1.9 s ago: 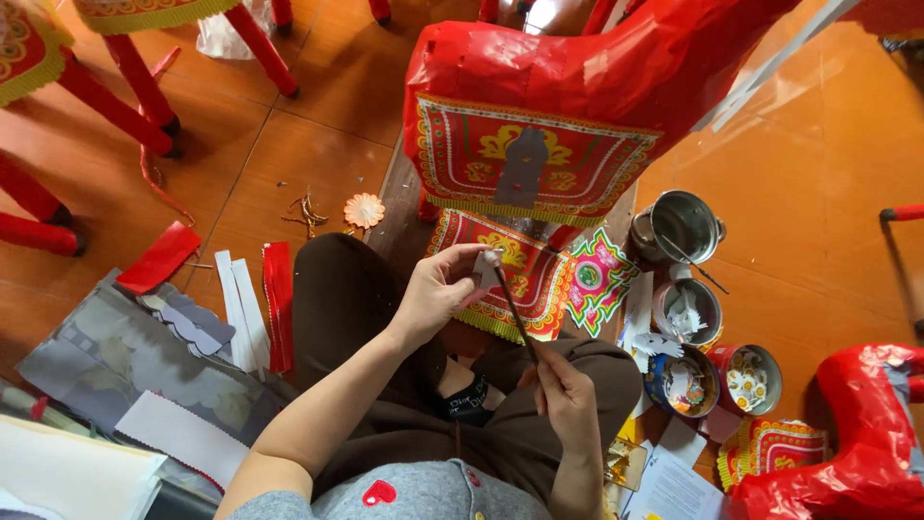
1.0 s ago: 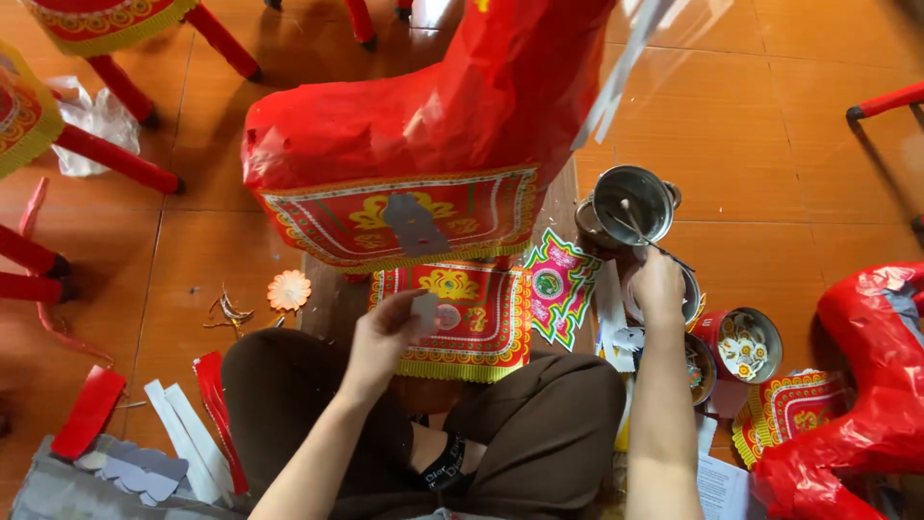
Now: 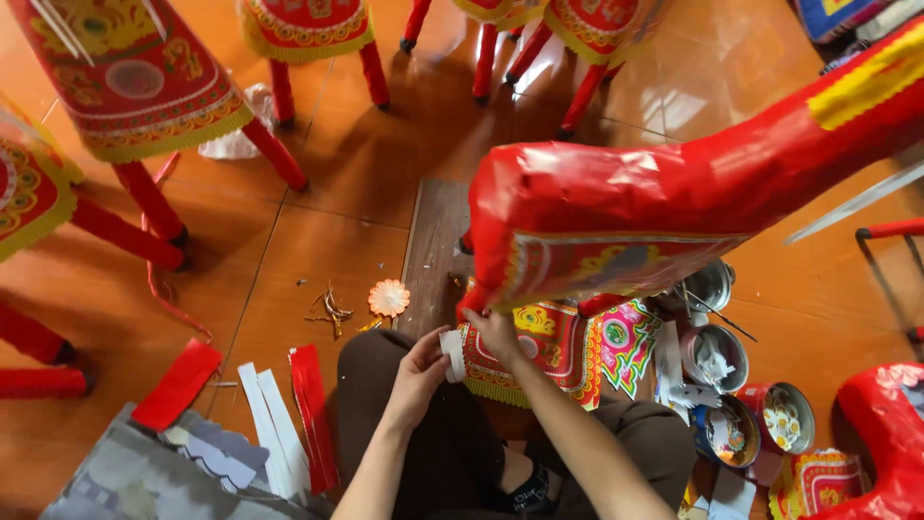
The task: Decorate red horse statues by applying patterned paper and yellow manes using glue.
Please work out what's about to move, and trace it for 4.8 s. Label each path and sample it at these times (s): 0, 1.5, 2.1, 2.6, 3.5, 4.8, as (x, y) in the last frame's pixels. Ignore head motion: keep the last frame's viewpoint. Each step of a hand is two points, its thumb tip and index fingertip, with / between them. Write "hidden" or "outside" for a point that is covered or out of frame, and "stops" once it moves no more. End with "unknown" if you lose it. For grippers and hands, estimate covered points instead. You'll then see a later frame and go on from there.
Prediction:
red paper horse statue: (606, 209) (674, 265) (672, 261) (672, 274) (668, 274) (559, 193)
left hand: (452, 357)/(447, 324) (628, 307)/(638, 274) (640, 313)/(639, 271) (605, 297)/(627, 274) (511, 329)/(525, 304) (471, 299)/(455, 277)
right hand: (462, 311)/(478, 295) (545, 389)/(544, 364) (540, 393)/(538, 365) (553, 384)/(560, 370) (536, 377)/(536, 368) (609, 316)/(616, 298)

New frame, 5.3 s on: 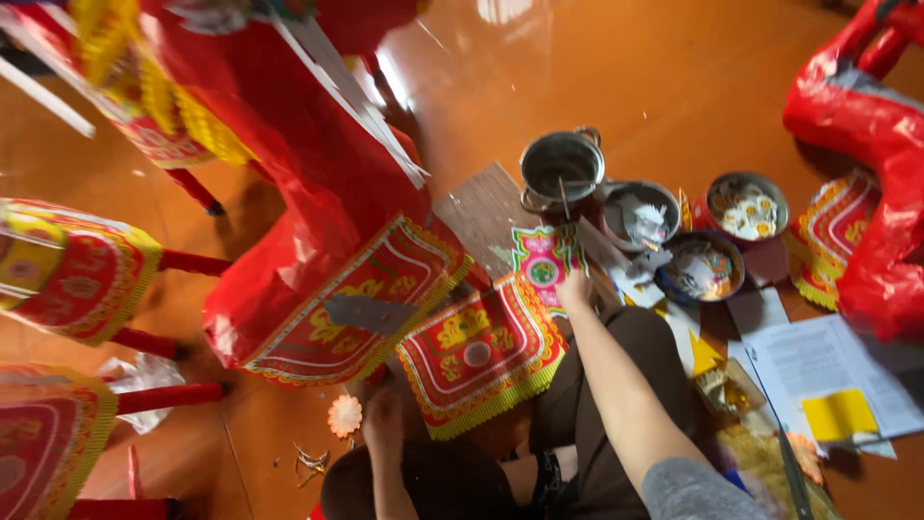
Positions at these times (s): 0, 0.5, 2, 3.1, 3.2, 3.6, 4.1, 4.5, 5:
thin glue brush: (563, 198) (563, 198) (539, 205) (449, 355) (438, 356) (472, 394) (503, 391) (466, 349) (452, 341)
pink-green patterned paper cutout with white back: (543, 270) (547, 263) (453, 361) (452, 360) (446, 364) (452, 355) (441, 356) (445, 361) (437, 359)
left hand: (396, 397)/(393, 392) (430, 410)/(425, 398) (442, 388)/(424, 364) (455, 381)/(436, 363) (454, 382)/(427, 371) (451, 372)/(461, 374) (440, 379)/(444, 380) stops
right hand: (556, 283)/(569, 275) (573, 284)/(579, 266) (543, 240)/(544, 225) (472, 382)/(457, 366) (467, 381)/(446, 365) (499, 423)/(480, 404) (530, 427)/(523, 408) (495, 377)/(480, 364) (476, 357)/(466, 349)

